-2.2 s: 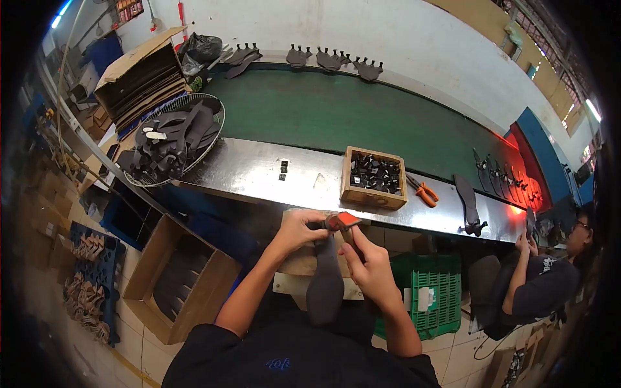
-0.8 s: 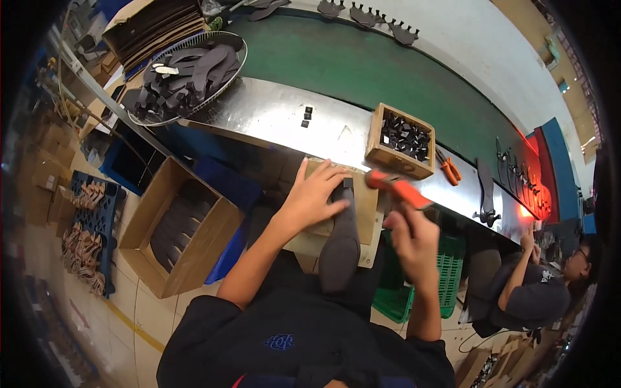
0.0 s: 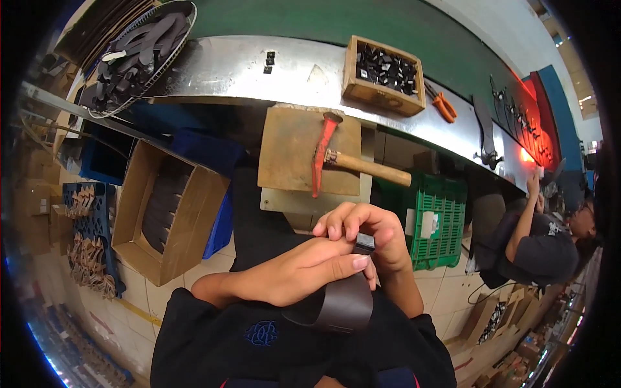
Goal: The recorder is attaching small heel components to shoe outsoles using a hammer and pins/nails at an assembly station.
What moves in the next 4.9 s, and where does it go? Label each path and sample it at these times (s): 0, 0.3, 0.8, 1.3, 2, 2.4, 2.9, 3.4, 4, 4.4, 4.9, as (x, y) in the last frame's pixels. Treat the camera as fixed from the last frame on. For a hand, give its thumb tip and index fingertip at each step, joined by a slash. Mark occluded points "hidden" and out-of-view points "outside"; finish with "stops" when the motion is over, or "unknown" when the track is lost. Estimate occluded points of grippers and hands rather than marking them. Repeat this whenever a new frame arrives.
dark heeled shoe outsole: (345, 296) (357, 307) (362, 307) (354, 335) (346, 334) (364, 291) (120, 20) (107, 57) (97, 70) hidden hidden
dark heeled shoe outsole: hidden hidden hidden hidden (491, 137) (491, 137) (491, 137) (485, 124) (487, 113) (460, 88) (291, 211)
left hand: (364, 262)/(369, 285) (371, 273)/(381, 284) (376, 274)/(384, 285) (361, 318)/(374, 316) (357, 299)/(363, 316) (371, 251)/(376, 276) (80, 72)/(84, 66) (107, 79)/(100, 79) (100, 51)/(99, 52) (192, 35)/outside (319, 184)/(319, 124)
right hand: (396, 238)/(342, 238) (410, 249)/(355, 263) (410, 238)/(353, 259) (400, 270)/(354, 301) (392, 271)/(330, 277) (406, 218)/(353, 243) (501, 169)/(506, 167) (477, 133)/(480, 134) (527, 131)/(519, 125) (507, 149)/(485, 126) (355, 168)/(375, 160)

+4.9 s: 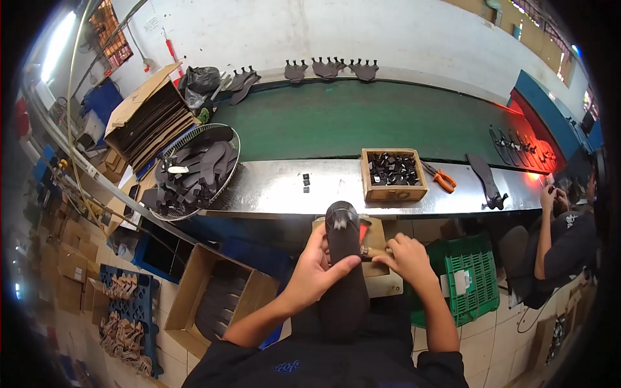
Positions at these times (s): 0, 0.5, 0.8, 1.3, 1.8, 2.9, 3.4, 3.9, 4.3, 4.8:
red-headed hammer with wooden handle: (374, 253) (414, 278) (450, 275) (401, 236) (396, 225) (397, 215) (365, 217) (365, 216) (373, 228) (370, 235)
dark heeled shoe outsole: (343, 276) (346, 260) (354, 263) (354, 263) (354, 263) (349, 268) (356, 276) stops
small black heel tip: (307, 190) (307, 190) (304, 190) (349, 217) (365, 226) (369, 214) (351, 226) (352, 227) (354, 231) (357, 235)
left hand: (356, 264)/(351, 228) (352, 231)/(333, 207) (314, 196)/(307, 188) (347, 217)/(345, 212) (362, 235)/(361, 228) (362, 228)/(354, 214) (355, 235)/(348, 226) (356, 234)/(355, 221) (357, 236)/(356, 225) (358, 245)/(330, 201)
right hand: (382, 252)/(396, 243) (404, 283)/(408, 280) (431, 280)/(433, 278) (380, 241)/(374, 229) (369, 234)/(368, 226) (377, 225)/(375, 215) (360, 230)/(359, 219) (366, 230)/(366, 220) (377, 251)/(376, 226) (372, 250)/(373, 234)

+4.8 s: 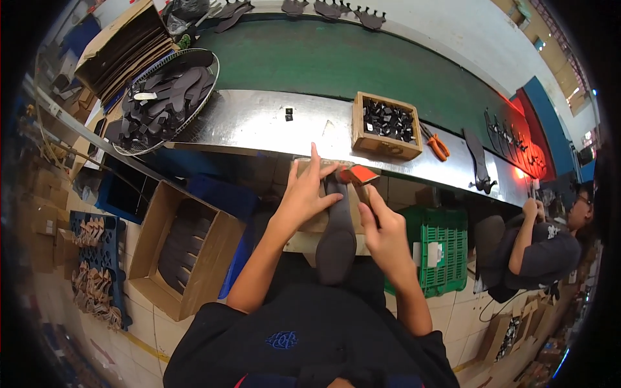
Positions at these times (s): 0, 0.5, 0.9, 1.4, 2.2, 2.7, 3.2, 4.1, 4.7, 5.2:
red-headed hammer with wooden handle: (363, 190) (409, 172) (344, 202) (352, 206) stops
dark heeled shoe outsole: (337, 236) (338, 243) (342, 289) (366, 284) (381, 307) (434, 196) (427, 241) (538, 182) stops
dark heeled shoe outsole: (477, 159) (477, 159) (477, 159) (477, 159) (477, 159) (477, 159) (477, 159) (477, 159) (480, 167) (469, 279)
small black heel tip: (345, 187) (349, 193) (361, 246) (374, 255) (386, 275) (314, 192) hidden hidden hidden hidden
left hand: (341, 198)/(316, 143) (345, 207)/(344, 197) (360, 261)/(365, 270) (371, 268)/(380, 290) (382, 288)/(386, 308) (323, 204)/(335, 211) (368, 223)/(377, 194) outside outside outside/(262, 373)
right hand: (364, 208)/(367, 189) (396, 192)/(394, 175) (356, 222)/(350, 202) (404, 247)/(357, 263) (411, 261)/(372, 281) (391, 250)/(347, 239) (441, 278)/(433, 259) (475, 186)/(494, 182) (473, 176)/(474, 186) (474, 279)/(467, 281)

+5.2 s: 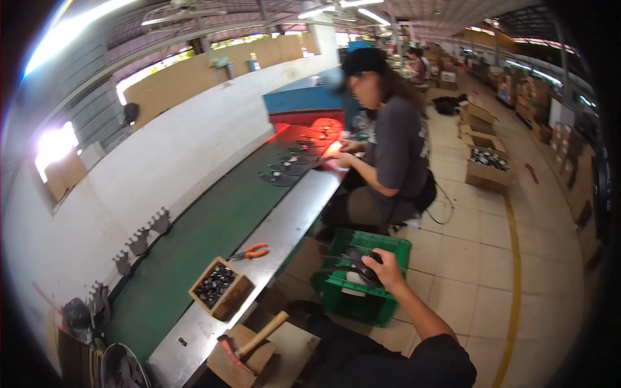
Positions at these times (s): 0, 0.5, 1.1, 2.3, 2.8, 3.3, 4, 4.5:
red-headed hammer with wooden handle: (248, 346) (248, 346) (248, 346) (248, 346) (256, 347) (262, 347) (299, 286) (268, 281)
dark heeled shoe outsole: (307, 159) (307, 159) (307, 159) (292, 209) (202, 331) (231, 384) (250, 345) (250, 345)
dark heeled shoe outsole: (361, 265) (433, 306) (245, 339) (111, 384) (115, 381) stops
left hand: outside outside outside (121, 377)/(118, 377) (244, 340)/(197, 307) (210, 363)/(180, 354) (211, 288)/(207, 286) (227, 289)/(223, 285)
right hand: (364, 259)/(369, 263) (460, 298)/(464, 304) (305, 324)/(313, 325) (307, 211)/(311, 209) (209, 324)/(212, 319) (282, 343)/(283, 329) (290, 290)/(296, 302) (254, 290)/(251, 284)

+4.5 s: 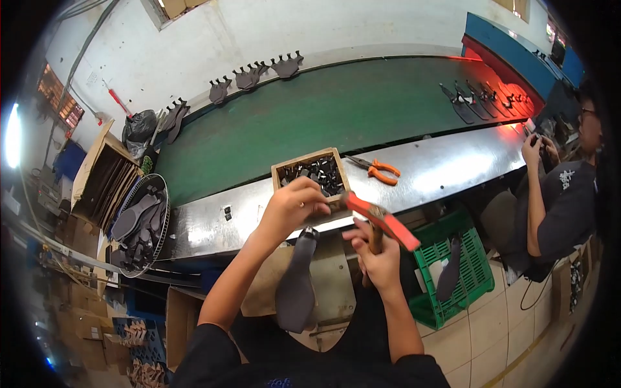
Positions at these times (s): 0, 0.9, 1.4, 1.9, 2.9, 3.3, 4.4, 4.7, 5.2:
red-headed hammer with wooden handle: (376, 233) (331, 239) (298, 241) (281, 251) (287, 276) (331, 303) (283, 292) (290, 292) (290, 292)
dark heeled shoe outsole: (297, 283) (296, 301) (302, 304) (302, 306) (304, 300) (306, 302) (283, 379) (287, 386) (226, 297)
small black heel tip: (324, 208) (299, 254) (282, 252) (270, 258) (279, 254) (282, 256) (275, 345) (278, 351) (140, 279)
left hand: (323, 208)/(322, 202) (286, 254)/(281, 244) (285, 264)/(280, 252) (283, 263)/(276, 254) (293, 278)/(254, 234) (293, 277)/(251, 234) (270, 361)/(274, 360) (276, 366)/(296, 373) (151, 279)/(169, 277)
right hand: (354, 237)/(355, 220) (305, 261)/(307, 253) (288, 258)/(287, 246) (291, 261)/(281, 253) (287, 304)/(276, 285) (306, 314)/(297, 289) (291, 307)/(282, 290) (275, 352)/(269, 351) (306, 276)/(297, 264)

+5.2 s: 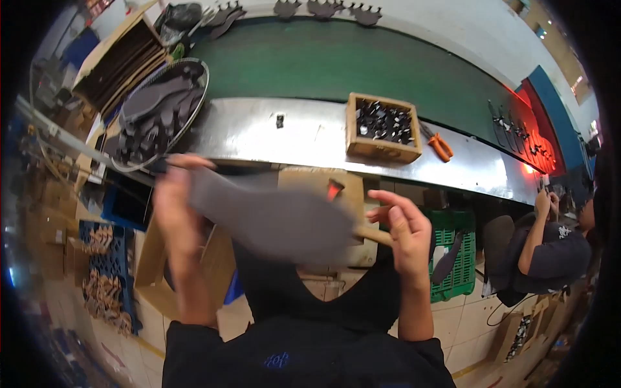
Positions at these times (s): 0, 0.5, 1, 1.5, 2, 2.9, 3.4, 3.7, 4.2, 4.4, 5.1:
dark heeled shoe outsole: (267, 213) (164, 100) (147, 90) stops
small black heel tip: hidden hidden (355, 127) (309, 138) (290, 129) (295, 113) stops
small black heel tip: hidden hidden hidden hidden hidden hidden (301, 136) (302, 138) (302, 138) (300, 136) (299, 121)
left hand: (178, 168)/(204, 171) (131, 117)/(110, 128) (319, 152)/(318, 117) (316, 147)/(304, 136) (293, 137)/(288, 134) (353, 132)/(349, 128) (290, 144)/(296, 140) (293, 145)/(291, 135) (303, 146)/(293, 137) (301, 144)/(296, 138) (354, 127)/(356, 119)
right hand: (391, 209)/(379, 194) (387, 118)/(386, 110) (358, 133)/(356, 134) (376, 150)/(365, 161) (452, 185)/(440, 195) (428, 209)/(419, 209) (434, 208)/(426, 209) (444, 211)/(435, 211) (444, 210)/(435, 210) (447, 210)/(438, 210) (441, 208)/(431, 210)

